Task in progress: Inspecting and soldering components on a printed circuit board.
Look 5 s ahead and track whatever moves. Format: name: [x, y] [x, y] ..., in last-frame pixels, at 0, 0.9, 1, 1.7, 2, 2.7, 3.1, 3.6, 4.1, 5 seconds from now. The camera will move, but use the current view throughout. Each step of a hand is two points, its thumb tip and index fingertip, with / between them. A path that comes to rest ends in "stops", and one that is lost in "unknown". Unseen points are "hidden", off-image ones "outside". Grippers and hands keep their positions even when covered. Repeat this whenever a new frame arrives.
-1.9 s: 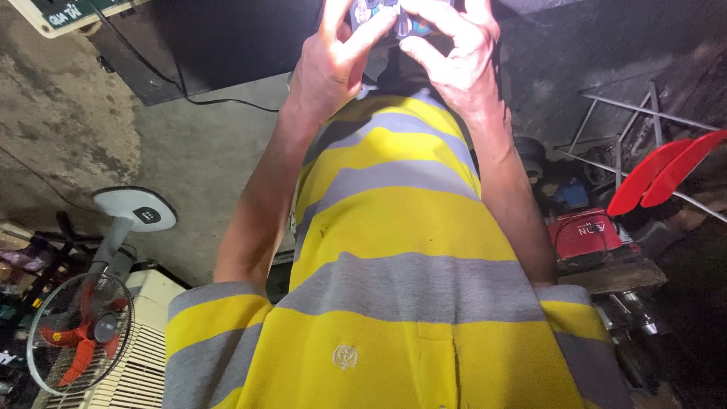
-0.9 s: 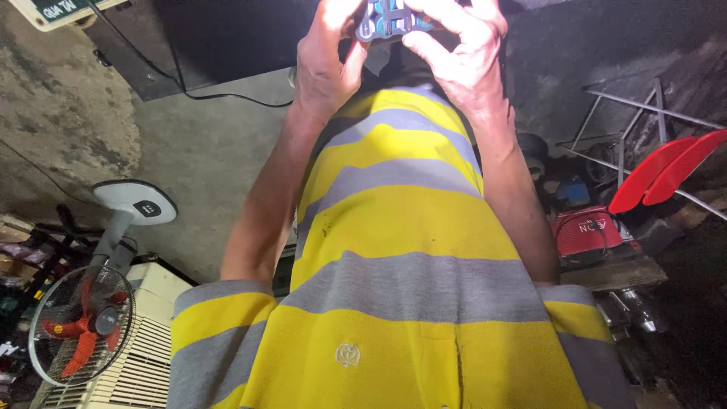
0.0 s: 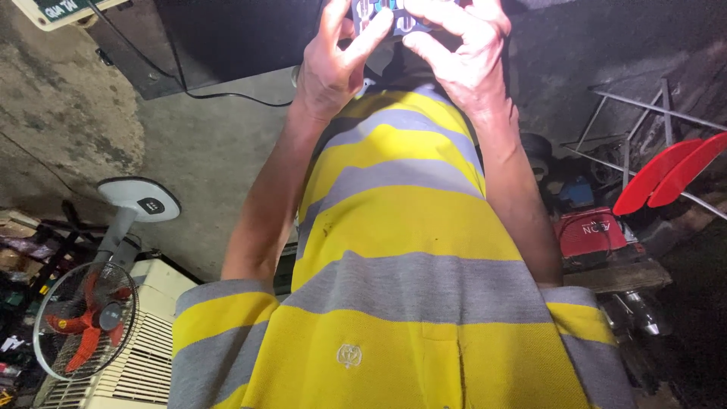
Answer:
left hand: [379, 47]/[383, 18] [370, 30]/outside [363, 35]/outside [354, 43]/[337, 19] [395, 56]/[389, 37] [397, 46]/[400, 38] [385, 38]/[380, 23] [380, 21]/[362, 26] [365, 26]/[349, 22] [340, 23]/[341, 18]
right hand: [407, 30]/[412, 4] [419, 36]/outside [415, 39]/outside [431, 25]/outside [433, 29]/outside [413, 44]/outside [415, 35]/outside [414, 37]/outside [423, 35]/outside [429, 36]/outside

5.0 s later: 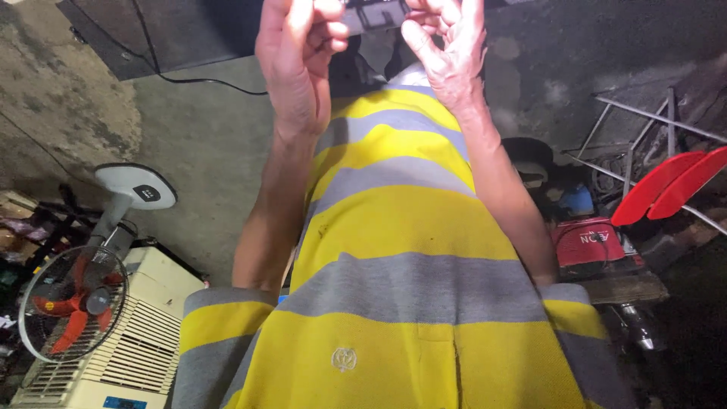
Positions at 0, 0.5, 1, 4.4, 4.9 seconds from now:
battery pack with circuit board: [374, 11] [368, 10] [378, 8] outside outside
right hand: [407, 26]/outside [403, 31]/outside outside outside outside

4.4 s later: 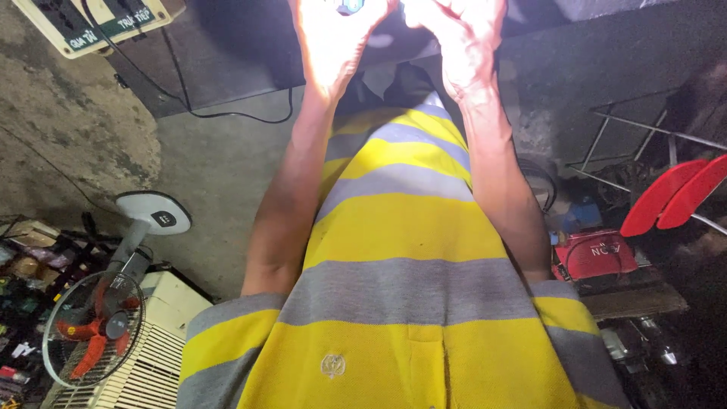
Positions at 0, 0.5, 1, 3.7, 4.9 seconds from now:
battery pack with circuit board: [375, 5] [370, 7] [369, 2] [371, 3] [377, 26]
right hand: [413, 7]/outside outside outside unknown

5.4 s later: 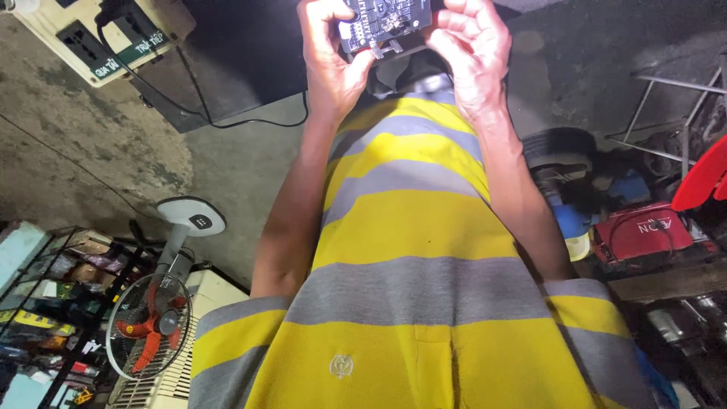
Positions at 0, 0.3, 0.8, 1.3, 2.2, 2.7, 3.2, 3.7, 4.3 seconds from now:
battery pack with circuit board: [385, 22] [387, 22] [381, 14] [379, 16] [378, 18] [380, 17] [395, 23] stops
left hand: [368, 49]/[346, 18] [369, 50]/[350, 18] [368, 52]/[341, 33] [387, 60]/[376, 49] [384, 53]/[379, 46] [363, 39]/[341, 37] [399, 45]/outside [388, 53]/[378, 16] [391, 47]/[369, 4]
right hand: [432, 34]/[446, 5] [410, 45]/[429, 8] [414, 46]/[433, 8] [423, 49]/[452, 8] [413, 51]/[449, 0] [426, 41]/outside [400, 60]/[441, 4] [420, 40]/[422, 4] [419, 27]/outside

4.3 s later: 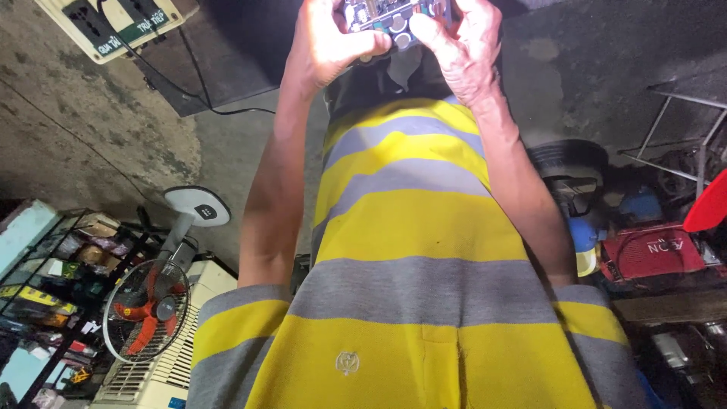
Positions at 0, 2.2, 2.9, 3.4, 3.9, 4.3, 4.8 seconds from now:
battery pack with circuit board: [395, 17] [396, 24] [394, 31] [398, 33] [396, 30] stops
left hand: [388, 38]/outside [384, 40]/[359, 18] [399, 42]/outside stops

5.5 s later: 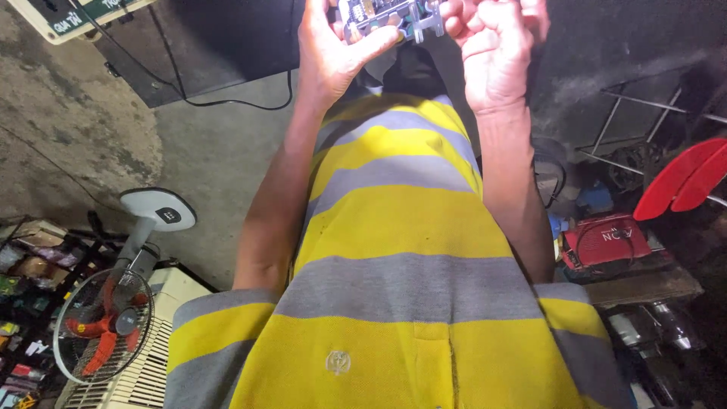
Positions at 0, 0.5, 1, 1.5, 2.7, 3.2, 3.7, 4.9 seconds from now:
battery pack with circuit board: [391, 17] [389, 17] [387, 19] [387, 14] [402, 2] [402, 5] [401, 5] [395, 6]
left hand: [394, 35]/outside [394, 36]/outside [392, 39]/outside [393, 32]/outside [377, 3]/outside [380, 35]/outside [364, 35]/[368, 11] [366, 26]/[367, 5]
right hand: [482, 10]/outside [420, 22]/[414, 4] outside [414, 2]/outside [397, 18]/outside [403, 14]/outside [401, 15]/outside [404, 15]/outside

